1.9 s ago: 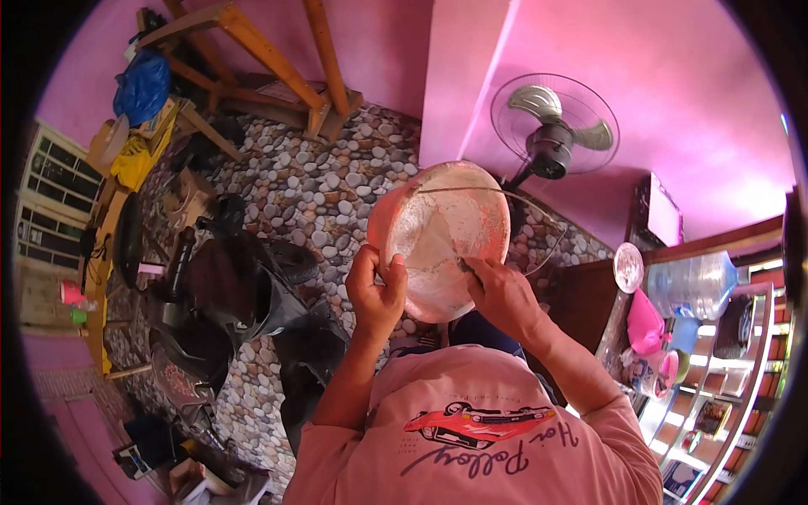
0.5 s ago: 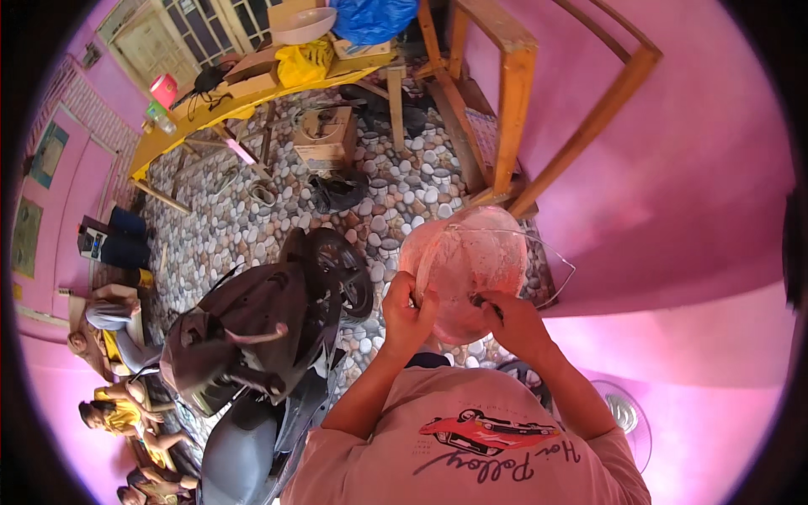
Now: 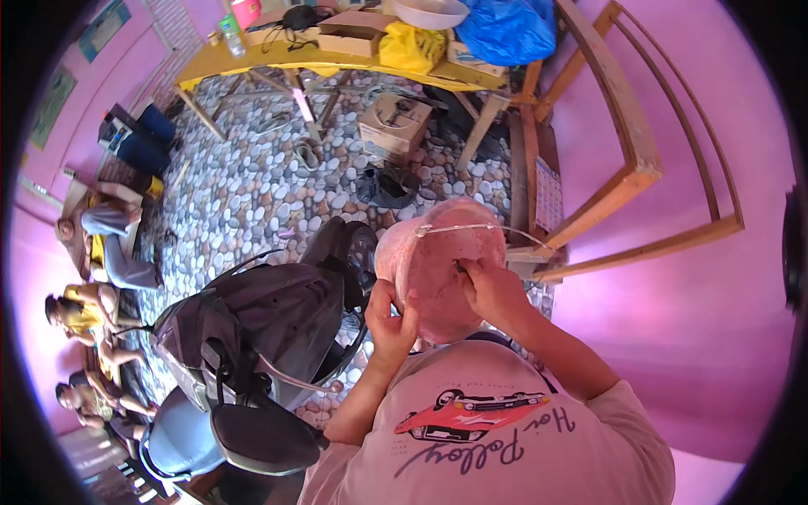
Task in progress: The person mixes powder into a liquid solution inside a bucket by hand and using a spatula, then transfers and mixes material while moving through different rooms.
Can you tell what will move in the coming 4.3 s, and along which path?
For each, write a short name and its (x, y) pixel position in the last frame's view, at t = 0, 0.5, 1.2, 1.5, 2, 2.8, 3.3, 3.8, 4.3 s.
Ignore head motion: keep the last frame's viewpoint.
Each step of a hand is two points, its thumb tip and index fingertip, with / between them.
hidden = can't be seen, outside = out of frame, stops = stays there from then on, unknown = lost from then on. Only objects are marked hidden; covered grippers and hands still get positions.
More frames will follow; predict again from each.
pink plastic bucket with wire handle: (441, 268) (368, 223) (327, 115) (309, 94) (248, 97) (146, 122) (130, 111) (135, 88) (143, 66)
metal putty knife with dark handle: (456, 266) (393, 216) (359, 108) (343, 96) (270, 100) (162, 117) (141, 113) (142, 89) (149, 69)
left hand: (413, 292)/(398, 304) (355, 261)/(351, 281) (312, 144)/(315, 154) (298, 118)/(300, 130) (234, 124)/(238, 131) (138, 140)/(139, 147) (119, 125)/(118, 130) (123, 100)/(121, 105) (132, 73)/(128, 77)
right hand: (466, 279)/(464, 264) (412, 223)/(406, 216) (376, 107)/(369, 105) (357, 92)/(348, 92) (282, 94)/(276, 95) (170, 112)/(166, 114) (150, 109)/(144, 109) (145, 89)/(145, 87) (147, 73)/(150, 70)

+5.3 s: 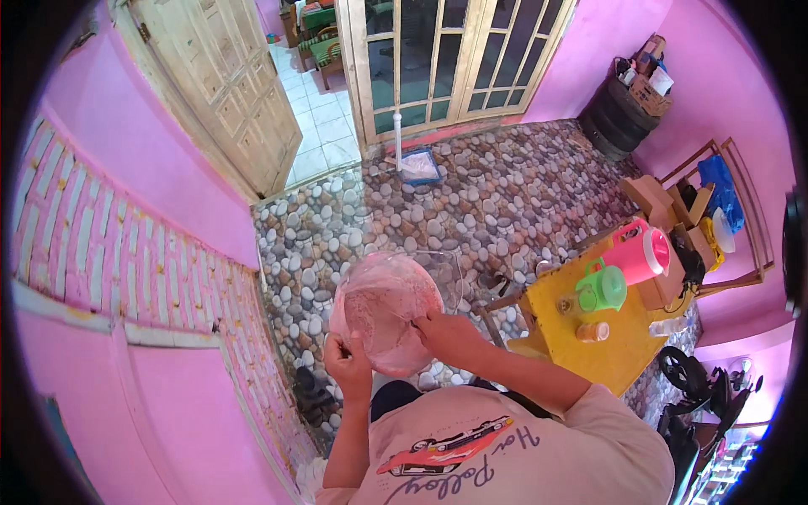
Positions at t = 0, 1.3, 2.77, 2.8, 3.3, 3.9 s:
pink plastic bucket with wire handle: (386, 313) (434, 143) (424, 177) (423, 176) (413, 174) (410, 176)
metal putty knife with dark handle: (412, 323) (460, 153) (454, 148) (452, 150) (436, 172) (439, 174)
left hand: (354, 336)/(349, 351) (419, 152)/(411, 154) (410, 182)/(411, 183) (409, 181)/(410, 183) (398, 181)/(399, 180) (397, 184)/(398, 186)
right hand: (424, 335)/(421, 323) (472, 153)/(470, 156) (462, 148)/(459, 148) (460, 149)/(457, 150) (443, 170)/(441, 172) (447, 174)/(445, 175)

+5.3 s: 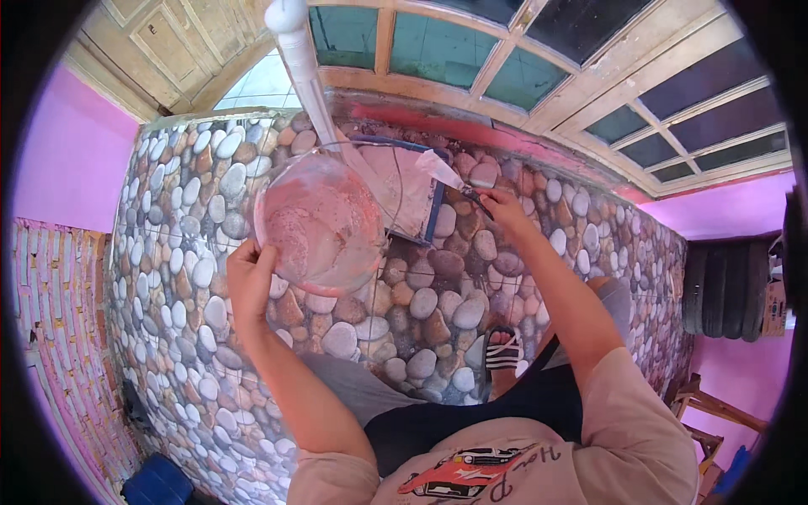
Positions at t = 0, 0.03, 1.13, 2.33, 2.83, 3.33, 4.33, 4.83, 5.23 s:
pink plastic bucket with wire handle: (319, 223) (316, 225) (354, 220) (384, 214) (387, 208) (390, 209) (378, 213) (373, 210) (364, 206)
metal putty knife with dark handle: (460, 186) (458, 184) (396, 236) (402, 240) (401, 242) (422, 220) (401, 239) (396, 217) (408, 229)
left hand: (271, 247)/(271, 259) (271, 247)/(271, 260) (303, 238)/(303, 246) (330, 233)/(318, 247) (336, 232)/(325, 245) (340, 233)/(330, 246) (326, 240)/(316, 253) (318, 242)/(313, 252) (313, 237)/(310, 247)
right hand: (479, 196)/(473, 193) (481, 196)/(475, 192) (420, 248)/(416, 232) (424, 248)/(415, 235) (423, 252)/(419, 240) (437, 230)/(439, 223) (421, 249)/(411, 235) (420, 242)/(407, 227) (428, 234)/(425, 224)

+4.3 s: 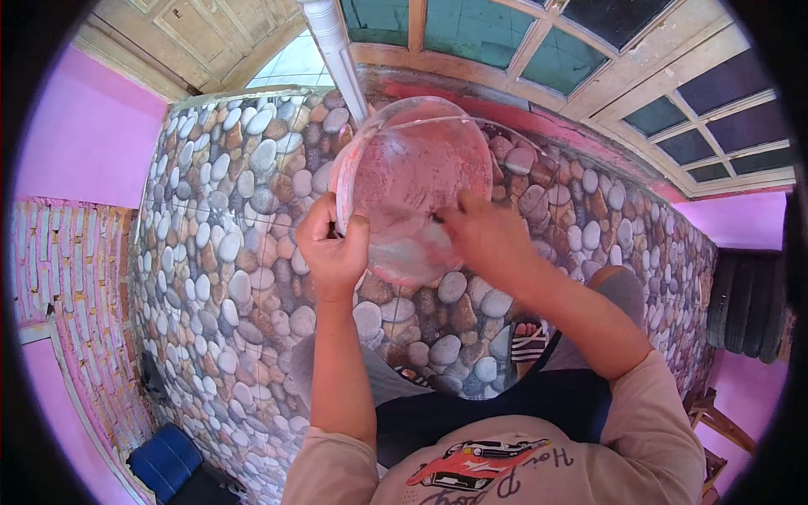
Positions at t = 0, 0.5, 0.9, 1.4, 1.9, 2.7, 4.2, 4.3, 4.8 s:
pink plastic bucket with wire handle: (412, 188) (407, 185) (398, 180) (402, 176) (421, 173) (413, 182) (402, 181) (397, 182) (371, 204)
metal putty knife with dark handle: (434, 217) (430, 195) (442, 208) (447, 206) (442, 209) (439, 204) (433, 200) (433, 207) (431, 211)
left hand: (356, 214)/(345, 227) (347, 215)/(342, 225) (342, 210)/(339, 221) (350, 206)/(344, 223) (359, 205)/(357, 218) (360, 212)/(354, 223) (349, 212)/(340, 226) (346, 214)/(337, 227) (316, 215)/(305, 234)
right hand: (454, 229)/(445, 214) (454, 222)/(441, 205) (463, 214)/(460, 203) (469, 210)/(469, 206) (459, 226)/(465, 212) (460, 223)/(454, 203) (453, 222)/(451, 202) (449, 223)/(449, 202) (466, 227)/(459, 205)

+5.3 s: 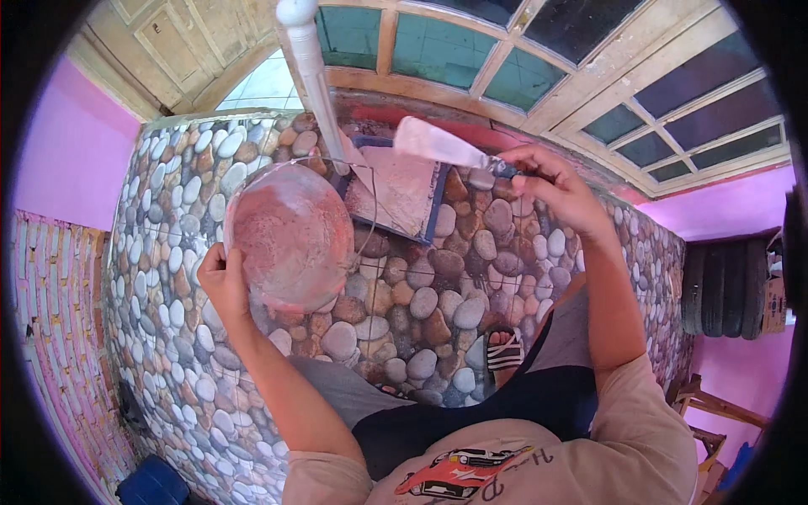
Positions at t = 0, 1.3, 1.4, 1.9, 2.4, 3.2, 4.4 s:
pink plastic bucket with wire handle: (289, 237) (286, 238) (287, 238) (286, 234) (287, 235) (296, 218) (312, 215)
metal putty knife with dark handle: (475, 158) (435, 195) (432, 194) (454, 192) (431, 196) (461, 180) (379, 230)
left hand: (236, 247)/(232, 267) (229, 256)/(227, 277) (230, 256)/(228, 276) (233, 253)/(228, 274) (233, 253)/(230, 275) (251, 234)/(244, 259) (269, 232)/(259, 254)
right hand: (515, 184)/(501, 162) (445, 205)/(446, 193) (443, 203)/(444, 190) (465, 202)/(466, 191) (440, 205)/(441, 193) (474, 197)/(475, 183) (416, 240)/(411, 222)

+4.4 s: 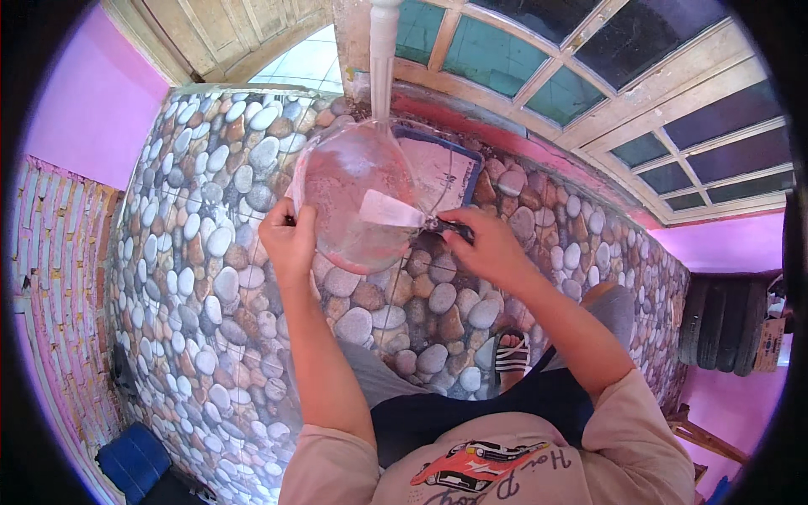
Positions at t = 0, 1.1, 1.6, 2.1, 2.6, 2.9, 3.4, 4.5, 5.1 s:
pink plastic bucket with wire handle: (353, 196) (323, 203) (330, 201) (337, 197) (365, 209) (401, 213) (420, 201) (426, 205) (424, 198)
metal putty knife with dark handle: (419, 220) (457, 197) (469, 194) (499, 191) (436, 222) (440, 227) (435, 226) (456, 203) (450, 213)
left hand: (307, 207)/(293, 228) (271, 218)/(263, 241) (279, 215)/(271, 237) (297, 204)/(285, 229) (321, 220)/(303, 239) (353, 222)/(338, 239) (364, 224)/(350, 238) (380, 228)/(363, 239) (374, 228)/(362, 238)
right hand: (455, 234)/(451, 216) (463, 206)/(466, 197) (479, 209)/(480, 197) (520, 215)/(518, 200) (475, 245)/(469, 225) (460, 246)/(457, 229) (451, 239)/(448, 223) (469, 228)/(464, 214) (464, 228)/(461, 213)

